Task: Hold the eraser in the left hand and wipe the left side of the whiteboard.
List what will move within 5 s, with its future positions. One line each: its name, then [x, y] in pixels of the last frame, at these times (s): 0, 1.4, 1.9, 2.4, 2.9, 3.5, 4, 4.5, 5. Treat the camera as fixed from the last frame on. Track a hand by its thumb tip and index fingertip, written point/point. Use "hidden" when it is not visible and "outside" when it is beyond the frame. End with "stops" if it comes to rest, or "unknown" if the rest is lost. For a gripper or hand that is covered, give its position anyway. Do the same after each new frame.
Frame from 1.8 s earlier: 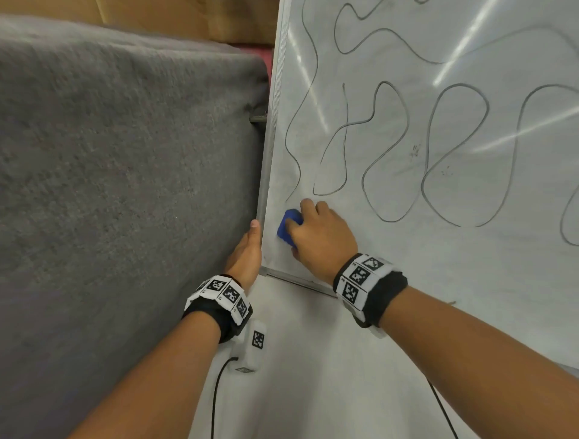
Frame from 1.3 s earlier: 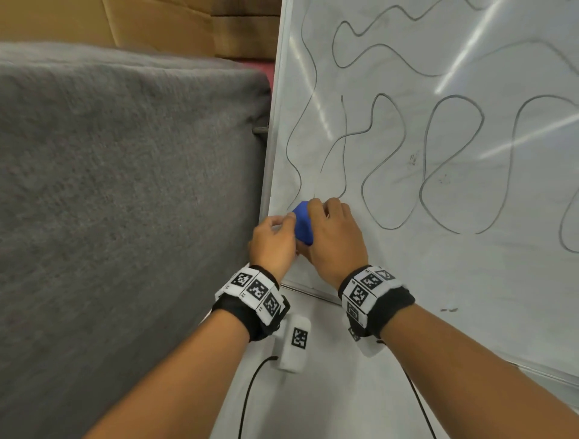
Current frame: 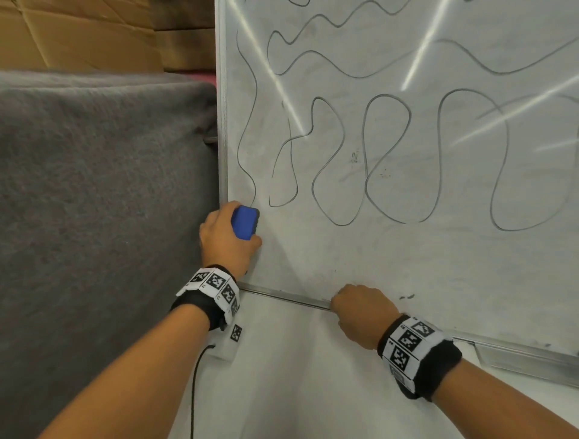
blue whiteboard eraser: [244, 224] [252, 227] [252, 220] [275, 225] [295, 229] [262, 203] [272, 196] [310, 210] [327, 206]
left hand: [255, 239]/[239, 208] [264, 223]/[243, 199] [266, 214]/[247, 186] [292, 221]/[274, 191] [309, 227]/[296, 196] [279, 198]/[259, 170] [284, 171]/[250, 171] [226, 175]/[211, 169] [214, 167]/[214, 172]
right hand: [343, 312]/[341, 309] [451, 306]/[428, 269] [447, 306]/[431, 274] [443, 304]/[429, 273] [442, 307]/[430, 277] [407, 292]/[408, 274] [270, 242]/[282, 191] [325, 238]/[313, 214] [334, 233]/[322, 199]

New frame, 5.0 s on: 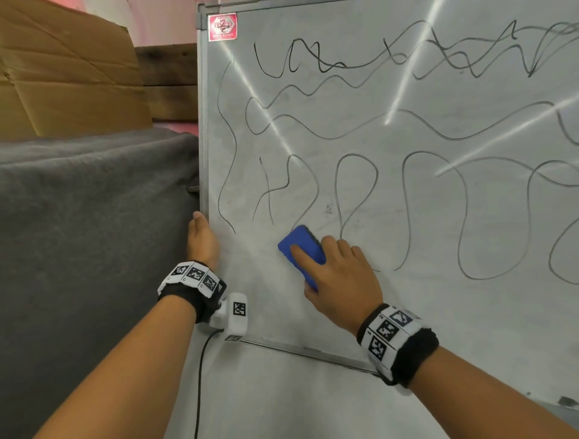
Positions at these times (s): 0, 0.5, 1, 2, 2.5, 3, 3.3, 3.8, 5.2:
blue whiteboard eraser: [305, 254] [299, 268] [345, 288] [366, 286] [423, 285] [424, 245] [465, 270] [465, 255] [537, 291]
left hand: [196, 215]/[197, 217] [193, 208]/[201, 220] [198, 218]/[199, 220] [319, 265]/[322, 248] [353, 284]/[350, 247] [366, 308]/[368, 249] [387, 300]/[387, 244] [414, 285]/[406, 229] [434, 315]/[428, 238]
right hand: [313, 281]/[300, 248] [309, 296]/[297, 263] [356, 315]/[339, 282] [371, 323]/[360, 278] [425, 319]/[417, 275] [415, 280]/[426, 234] [453, 305]/[464, 259] [451, 290]/[464, 243] [516, 322]/[535, 275]

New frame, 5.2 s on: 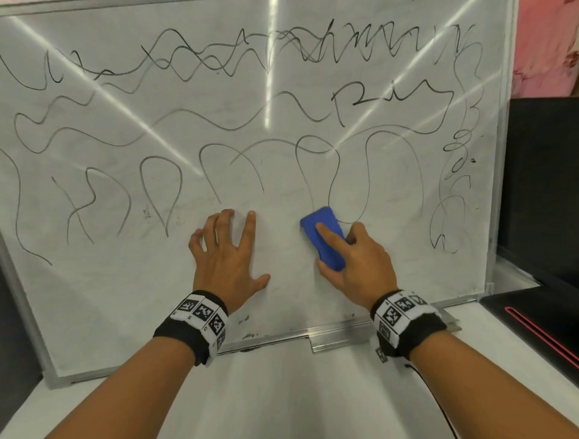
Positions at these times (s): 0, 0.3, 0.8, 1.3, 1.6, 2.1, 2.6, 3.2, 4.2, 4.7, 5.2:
blue whiteboard eraser: [326, 237] [320, 240] [351, 233] [372, 229] [383, 234] [387, 204] [419, 221] [439, 251] [426, 277] [459, 267] [446, 268]
left hand: [268, 281]/[246, 217] [282, 277]/[269, 215] [294, 279]/[285, 217] [318, 272]/[312, 211] [326, 268]/[320, 207] [336, 263]/[332, 202] [364, 261]/[364, 203] [379, 266]/[391, 211] [383, 279]/[402, 227] stops
right hand: [319, 265]/[322, 226] [314, 267]/[319, 227] [341, 257]/[350, 220] [360, 251]/[373, 213] [370, 255]/[383, 218] [372, 224]/[390, 187] [406, 241]/[421, 204] [425, 265]/[441, 230] [415, 275]/[441, 251] [449, 258]/[477, 251] [446, 255]/[468, 249]

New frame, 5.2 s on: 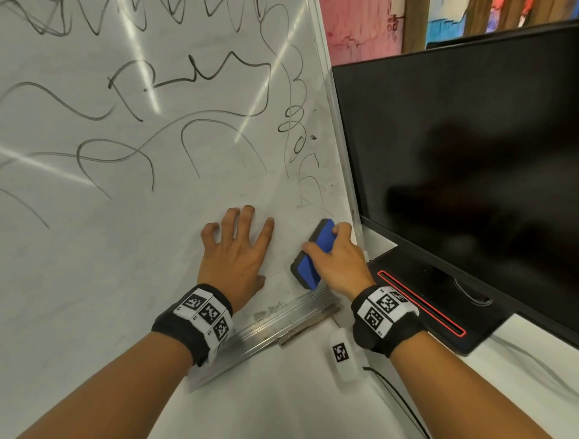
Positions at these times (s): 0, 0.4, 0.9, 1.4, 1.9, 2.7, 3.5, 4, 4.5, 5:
blue whiteboard eraser: [314, 253] [312, 241] [297, 227] [309, 204] [312, 192] [288, 199] [259, 185] [291, 186] [310, 182] [302, 174]
left hand: [256, 284]/[259, 224] [248, 282]/[252, 222] [244, 279]/[238, 213] [244, 270]/[233, 203] [243, 269]/[232, 201] [230, 271]/[218, 205] [164, 301]/[148, 235] [178, 288]/[173, 220] [197, 268]/[206, 215] [199, 270]/[205, 216]
right hand: [309, 242]/[331, 229] [302, 233]/[327, 215] [284, 226]/[308, 197] [296, 199]/[323, 178] [300, 198]/[315, 165] [285, 212]/[289, 178] [249, 190]/[261, 153] [283, 188]/[294, 155] [301, 185]/[315, 153] [297, 183]/[302, 149]

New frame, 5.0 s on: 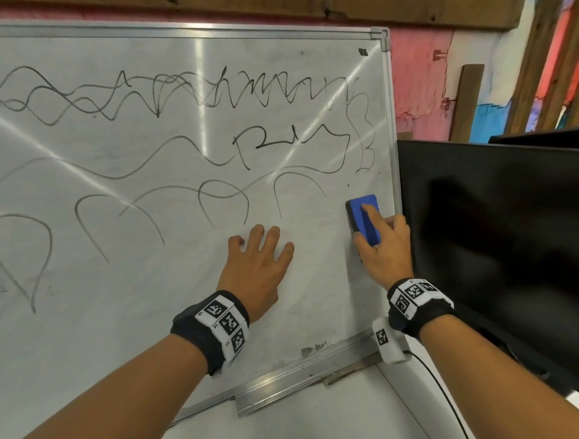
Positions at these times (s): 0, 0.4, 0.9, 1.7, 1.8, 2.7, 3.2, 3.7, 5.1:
blue whiteboard eraser: [365, 225] [363, 233] [331, 223] [281, 229] [272, 248] [205, 254] [164, 259] [250, 259] [104, 289]
left hand: [264, 297]/[277, 250] [263, 300]/[276, 254] [259, 305]/[268, 256] [234, 320]/[244, 271] [226, 324]/[233, 272] [159, 349]/[167, 296] [118, 361]/[128, 308] [140, 348]/[147, 297] outside
right hand: [359, 232]/[367, 204] [356, 240]/[365, 212] [323, 230]/[333, 199] [270, 237]/[280, 202] [264, 257]/[271, 220] [191, 261]/[203, 223] [147, 269]/[161, 228] [238, 264]/[252, 230] [90, 307]/[98, 263]

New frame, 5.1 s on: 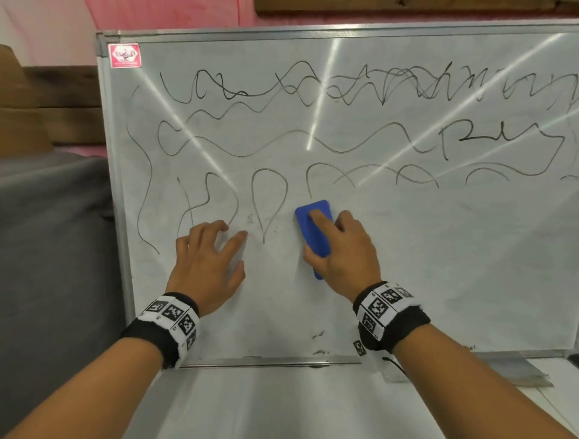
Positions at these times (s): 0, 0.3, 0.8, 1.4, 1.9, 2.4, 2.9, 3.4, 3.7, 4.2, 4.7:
blue whiteboard eraser: [317, 237] [304, 237] [320, 255] [269, 253] [258, 267] [236, 263] [213, 253] [190, 260] [182, 256] [169, 270] [156, 250]
left hand: [241, 265]/[238, 237] [206, 256]/[199, 226] [176, 247]/[161, 217] [128, 216]/[100, 207] [113, 217]/[131, 223] [120, 224]/[132, 224] [120, 225]/[132, 225] [122, 226]/[137, 226] [121, 227]/[136, 226] [119, 230]/[123, 228] [119, 231]/[130, 228]
right hand: [306, 248]/[314, 216] [295, 249]/[302, 216] [306, 263]/[317, 231] [256, 262]/[267, 229] [244, 273]/[257, 241] [221, 270]/[234, 237] [198, 259]/[211, 226] [174, 268]/[188, 234] [167, 266]/[181, 232] [175, 297]/[165, 267] [163, 273]/[153, 247]

